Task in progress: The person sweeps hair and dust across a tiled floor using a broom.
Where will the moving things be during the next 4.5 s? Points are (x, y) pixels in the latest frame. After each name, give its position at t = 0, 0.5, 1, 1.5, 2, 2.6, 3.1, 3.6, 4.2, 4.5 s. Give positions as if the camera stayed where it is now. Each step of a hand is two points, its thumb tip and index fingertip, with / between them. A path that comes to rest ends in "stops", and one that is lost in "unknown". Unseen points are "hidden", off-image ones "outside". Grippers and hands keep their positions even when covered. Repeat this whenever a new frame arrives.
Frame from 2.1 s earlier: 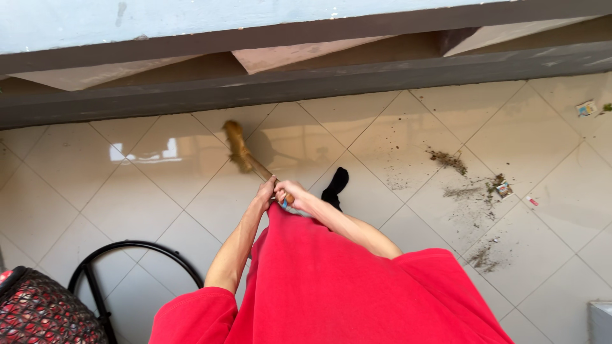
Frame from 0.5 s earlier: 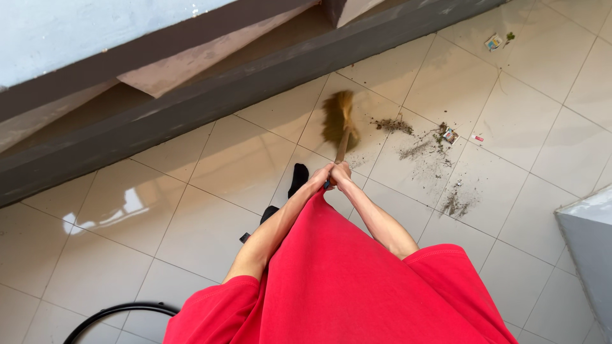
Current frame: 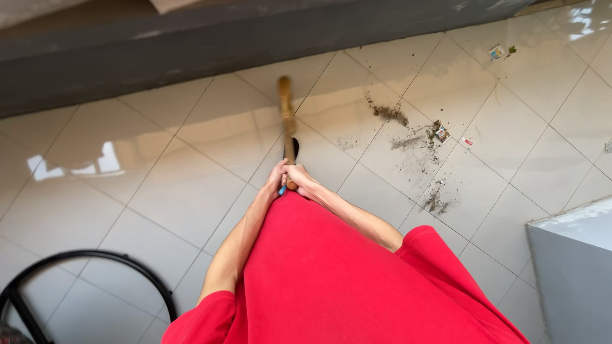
straw broom with wooden handle: (288, 129) (273, 178) (337, 160) (338, 187) (455, 163) (384, 191) (457, 166) (373, 234) (416, 238) (381, 272)
left hand: (285, 155)/(287, 166) (297, 183)/(306, 192) (326, 185)/(331, 195) (363, 202)/(370, 209) (420, 202)/(422, 208) (412, 207)/(414, 220) (424, 209)/(428, 215) (397, 241)/(401, 250) (405, 273)/(410, 271) (391, 286)/(398, 284)
right hand: (283, 171)/(283, 173) (297, 195)/(297, 196) (322, 198)/(321, 201) (363, 210)/(365, 211) (425, 206)/(428, 205) (410, 218)/(412, 220) (434, 212)/(435, 210) (401, 251)/(403, 252) (412, 277)/(412, 278) (407, 306)/(404, 305)

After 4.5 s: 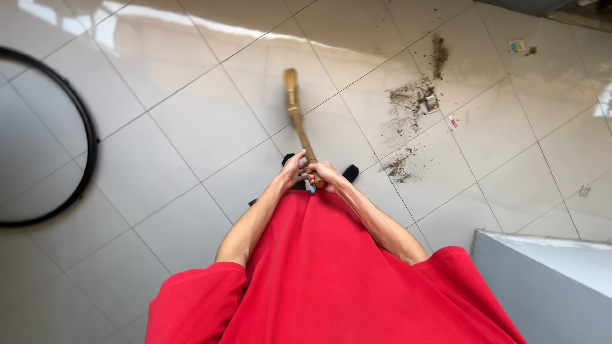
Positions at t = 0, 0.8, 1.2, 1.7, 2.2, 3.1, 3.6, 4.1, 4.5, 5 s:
straw broom with wooden handle: (297, 120) (400, 157) (405, 170) (410, 182) (464, 182) (476, 203) (365, 203) (226, 240) (146, 257) (165, 185)
left hand: (304, 149)/(313, 156) (373, 183)/(377, 190) (395, 192)/(392, 203) (417, 210)/(419, 218) (426, 206)/(426, 216) (432, 221)/(431, 230) (357, 217)/(356, 223) (242, 245)/(248, 248) (187, 253)/(191, 248) (182, 203)/(193, 203)
right hand: (310, 169)/(308, 169) (379, 188)/(379, 191) (389, 207)/(388, 207) (417, 213)/(417, 215) (430, 217)/(427, 217) (434, 227)/(431, 229) (354, 225)/(354, 224) (242, 258)/(243, 258) (191, 257)/(195, 256) (182, 203)/(183, 206)

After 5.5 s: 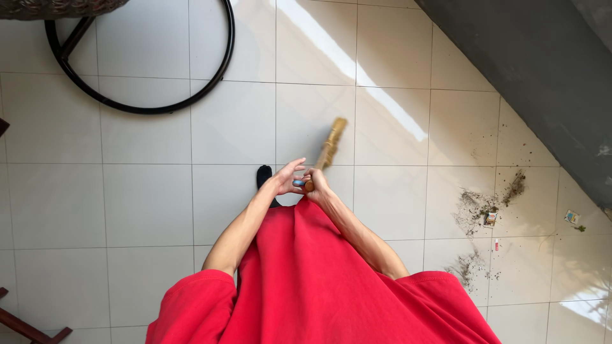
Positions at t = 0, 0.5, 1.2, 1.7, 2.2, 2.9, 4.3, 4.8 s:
straw broom with wooden handle: (327, 153) (253, 94) (350, 159) (253, 118) (362, 226) (262, 203) (277, 265) (420, 298)
left hand: (303, 158)/(307, 167) (285, 135)/(283, 139) (307, 154)/(308, 162) (270, 158)/(272, 169) (323, 229)/(321, 235) (282, 238)/(284, 242) (306, 282)/(307, 295) (395, 312)/(396, 319)
right hand: (307, 173)/(309, 172) (278, 134)/(281, 138) (309, 164)/(312, 166) (269, 165)/(271, 168) (325, 235)/(328, 237) (281, 257)/(282, 256) (298, 298)/(301, 300) (391, 310)/(387, 314)

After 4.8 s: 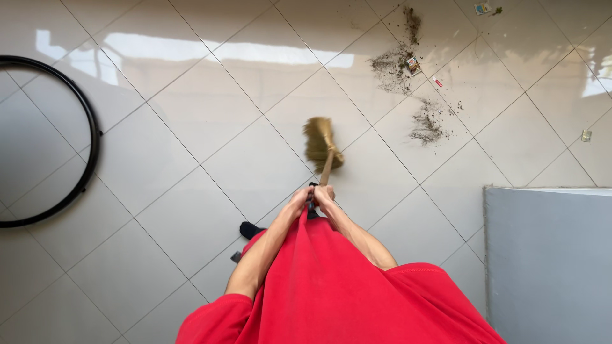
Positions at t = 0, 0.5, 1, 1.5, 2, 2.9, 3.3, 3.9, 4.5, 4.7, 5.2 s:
straw broom with wooden handle: (326, 157) (278, 128) (199, 116) (323, 81) (295, 74) (474, 109) (479, 123) (475, 176) (521, 82) (542, 99) (485, 138)
left hand: (314, 184)/(319, 190) (288, 154)/(293, 163) (237, 128)/(242, 133) (297, 102)/(301, 112) (320, 109)/(323, 121) (436, 142)/(426, 151) (449, 133)/(440, 136) (467, 158)/(463, 153) (485, 99)/(480, 99) (501, 97)/(497, 94) (468, 123)/(464, 119)
right hand: (314, 187)/(313, 193) (283, 171)/(285, 170) (233, 132)/(236, 132) (298, 112)/(297, 113) (317, 113)/(322, 115) (433, 136)/(426, 137) (459, 150)/(436, 151) (461, 163)/(454, 161) (496, 86)/(493, 89) (499, 98)/(497, 99) (471, 117)/(469, 116)

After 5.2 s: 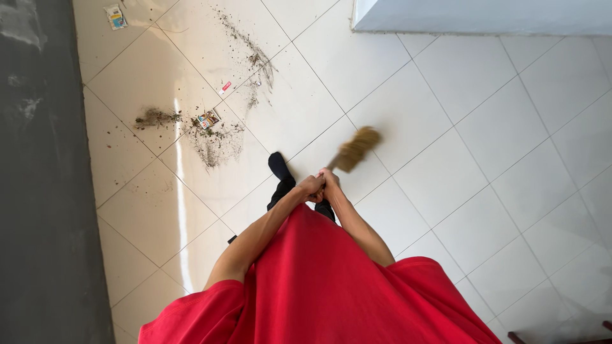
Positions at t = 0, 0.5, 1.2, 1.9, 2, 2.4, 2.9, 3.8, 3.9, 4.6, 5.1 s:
straw broom with wooden handle: (344, 157) (295, 90) (307, 142) (401, 103) (405, 118) (344, 60) (406, 29) outside outside (253, 185) (271, 93)
brown and white printed wrapper: (208, 118) (208, 118) (208, 118) (208, 118) (208, 118) (208, 118) (208, 118) (208, 118) (208, 118) (208, 118) (188, 118)
left hand: (326, 177)/(324, 186) (306, 164)/(303, 170) (315, 170)/(314, 181) (342, 156)/(336, 171) (349, 147)/(340, 163) (357, 116)/(357, 132) (376, 73)/(374, 102) (329, 59)/(334, 83) (320, 71)/(321, 93) (288, 151)/(299, 147) (277, 145)/(291, 137)
right hand: (318, 168)/(317, 173) (297, 152)/(298, 143) (299, 160)/(304, 166) (347, 145)/(355, 140) (355, 138)/(363, 136) (347, 98)/(346, 97) (374, 78)/(375, 77) (340, 50)/(341, 51) (336, 61)/(337, 62) (307, 161)/(306, 159) (306, 129)/(308, 126)

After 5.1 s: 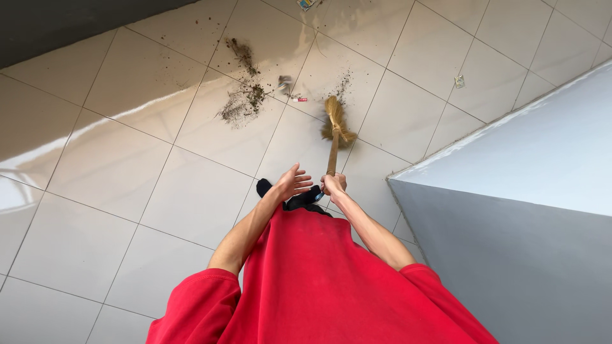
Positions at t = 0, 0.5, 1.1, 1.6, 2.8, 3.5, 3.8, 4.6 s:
straw broom with wooden handle: (335, 139) (244, 163) (354, 140) (381, 127) (354, 125) (217, 137) (267, 108) (179, 111)
brown and white printed wrapper: (285, 84) (321, 24) stops
left hand: (298, 163)/(307, 171) (269, 175)/(277, 178) (352, 169)/(354, 171) (366, 160)/(373, 167) (340, 154)/(345, 160) (254, 149)/(264, 154) (267, 131)/(278, 139) (219, 122)/(233, 128)
right hand: (321, 179)/(324, 179) (275, 194)/(278, 192) (359, 169)/(357, 171) (367, 162)/(364, 164) (342, 162)/(340, 162) (256, 155)/(257, 158) (270, 136)/(272, 139) (227, 119)/(229, 123)

